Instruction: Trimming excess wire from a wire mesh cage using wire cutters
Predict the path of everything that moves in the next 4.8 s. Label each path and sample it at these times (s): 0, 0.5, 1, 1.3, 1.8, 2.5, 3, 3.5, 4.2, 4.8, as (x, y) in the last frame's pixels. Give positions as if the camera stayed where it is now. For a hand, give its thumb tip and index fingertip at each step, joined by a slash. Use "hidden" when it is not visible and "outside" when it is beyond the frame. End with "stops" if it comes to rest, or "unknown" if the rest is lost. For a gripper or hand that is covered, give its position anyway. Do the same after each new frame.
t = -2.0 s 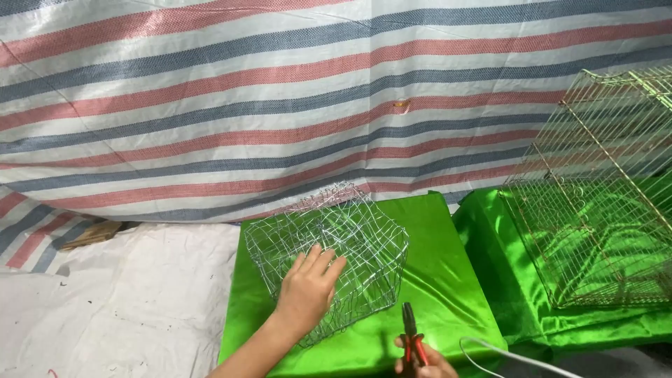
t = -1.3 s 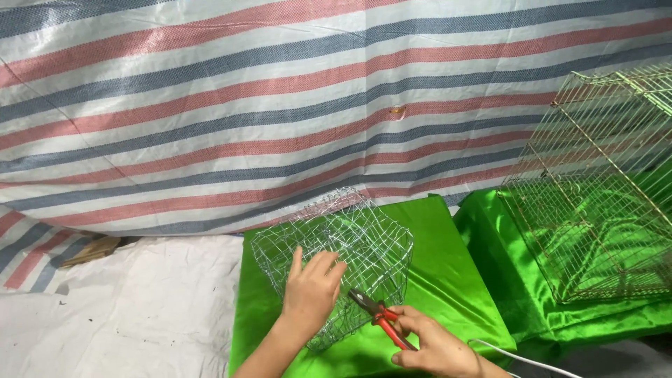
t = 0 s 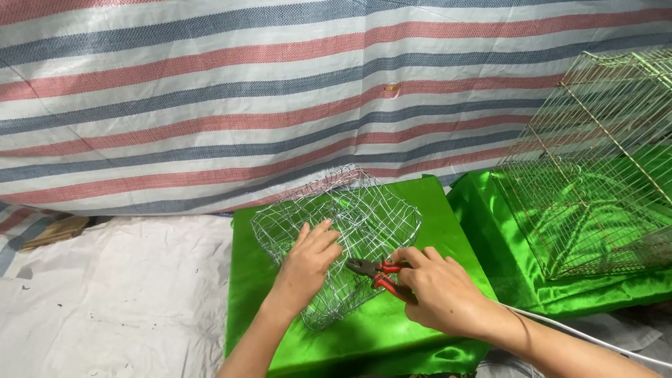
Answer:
red-handled wire cutters: (378, 272) (365, 269) (368, 267) (374, 261) (374, 264) (380, 277) (379, 271) (383, 271) (393, 275) (382, 277)
left hand: (323, 252)/(342, 257) (321, 252)/(337, 256) (344, 278)/(356, 226) (360, 285)/(359, 267) (351, 291)/(350, 276) (353, 290)/(353, 278) (352, 290)/(351, 282) (348, 292)/(353, 283) (325, 262)/(346, 254) (318, 252)/(336, 257)
right hand: (413, 304)/(410, 296) (389, 284)/(391, 284) (392, 276)/(399, 273) (398, 265)/(409, 269) (398, 275)/(404, 273) (414, 297)/(418, 296) (395, 276)/(418, 286) (411, 285)/(426, 285) (417, 307)/(428, 301) (406, 308)/(411, 296)

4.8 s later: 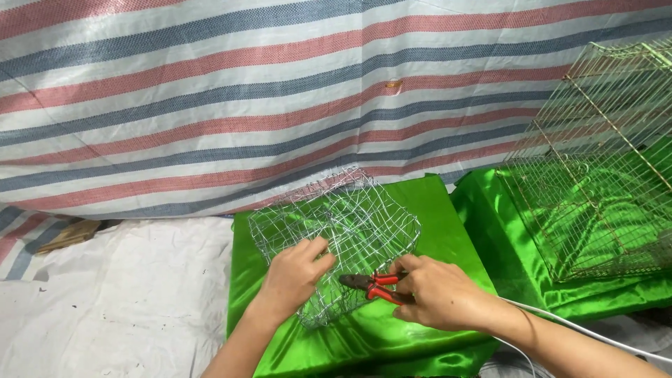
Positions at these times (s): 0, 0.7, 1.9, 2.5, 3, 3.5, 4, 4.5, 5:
small silver wire mesh cage: (335, 242) (333, 242) (335, 236) (341, 238) (345, 239) (349, 242) (348, 242) (350, 244) (347, 247)
red-handled wire cutters: (372, 285) (366, 285) (367, 281) (373, 284) (376, 292) (380, 298) (378, 304) (387, 320) (390, 314)
left hand: (308, 259)/(326, 264) (317, 260)/(328, 263) (352, 291)/(333, 245) (349, 295)/(344, 250) (343, 298)/(342, 251) (347, 301)/(341, 251) (343, 302)/(348, 250) (350, 303)/(341, 248) (349, 301)/(345, 261)
right hand: (395, 317)/(402, 304) (395, 314)/(407, 312) (396, 301)/(403, 299) (404, 303)/(416, 301) (403, 315)/(427, 310) (409, 324)/(432, 318) (401, 333)/(419, 334) (409, 354)/(420, 355) (419, 341)/(437, 345)

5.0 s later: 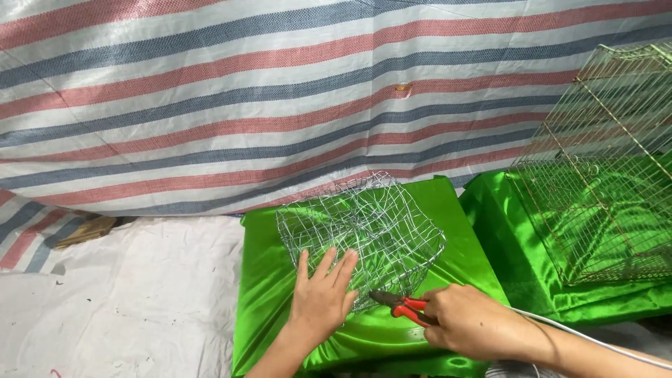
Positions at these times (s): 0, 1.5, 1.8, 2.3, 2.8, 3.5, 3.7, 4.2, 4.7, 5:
red-handled wire cutters: (401, 305) (439, 301) (439, 285) (444, 290) stops
left hand: (360, 293)/(357, 253) (357, 279)/(351, 259) (359, 274)/(351, 257) (349, 282)/(352, 255) (351, 281)/(355, 257) (362, 284)/(356, 257) (362, 281)/(353, 263) (360, 281)/(348, 271) (352, 288)/(353, 264) (351, 282)/(348, 262)
right hand: (429, 332)/(447, 337) (434, 323)/(438, 331) (433, 309)/(442, 312) (401, 300)/(406, 289) (361, 283)/(359, 265) (362, 280)/(368, 271) (364, 280)/(367, 269) (363, 281)/(365, 279) stops

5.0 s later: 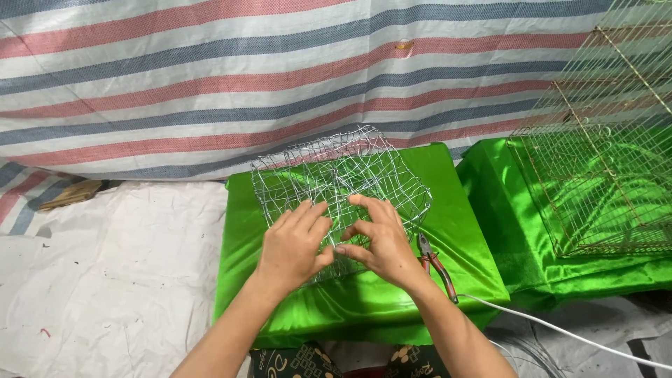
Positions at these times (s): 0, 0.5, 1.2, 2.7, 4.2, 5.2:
small silver wire mesh cage: (340, 202) (338, 201) (342, 199) (344, 195) (342, 193) (331, 188)
left hand: (330, 245)/(327, 224) (329, 244)/(327, 230) (330, 244)/(330, 230) (343, 245)/(333, 242) (342, 243)/(329, 245) (334, 249)/(326, 230)
right hand: (338, 248)/(346, 241) (341, 240)/(348, 240) (350, 246)/(347, 243) (344, 253)/(347, 241) (341, 249)/(355, 244) (422, 275)/(443, 272)

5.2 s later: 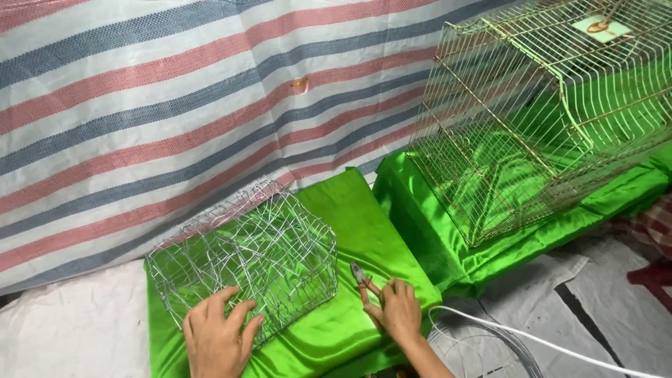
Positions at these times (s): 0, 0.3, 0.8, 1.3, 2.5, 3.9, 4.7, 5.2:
small silver wire mesh cage: (244, 262) (246, 264) (243, 264) (242, 270) (239, 274) (233, 271) (236, 268) (236, 264)
red-handled wire cutters: (364, 285) (365, 286) (368, 286) (336, 336) (357, 314) (362, 269) stops
left hand: (264, 322)/(252, 304) (266, 319)/(256, 302) (253, 315)/(254, 300) (219, 314)/(212, 292) (166, 307)/(143, 279) (217, 346)/(209, 328) (241, 322)/(232, 327) (241, 327)/(235, 331)
right hand: (364, 306)/(383, 296) (364, 311)/(382, 302) (375, 305)/(377, 310) outside/(351, 368) (360, 358)/(353, 343) (268, 323)/(264, 300) (282, 308)/(255, 298) (291, 304)/(250, 301)

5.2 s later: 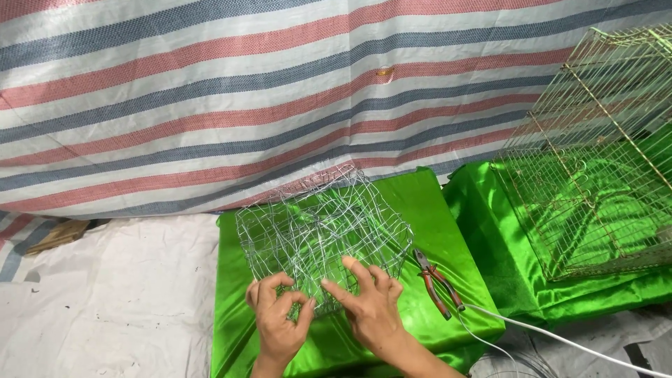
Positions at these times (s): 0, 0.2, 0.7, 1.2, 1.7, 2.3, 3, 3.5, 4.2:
left hand: (312, 299)/(305, 301) (311, 297)/(304, 300) (310, 298)/(304, 301) (315, 300)/(310, 295) (318, 290)/(317, 277) (317, 289)/(319, 274) (307, 298)/(310, 286) (305, 300)/(313, 284) (315, 299)/(318, 287)
right hand: (357, 289)/(324, 277) (352, 291)/(325, 277) (359, 289)/(325, 280) (354, 288)/(325, 281) (343, 293)/(336, 275) (347, 288)/(331, 276) (349, 290)/(329, 280) (344, 290)/(330, 275) (324, 279)/(333, 279)

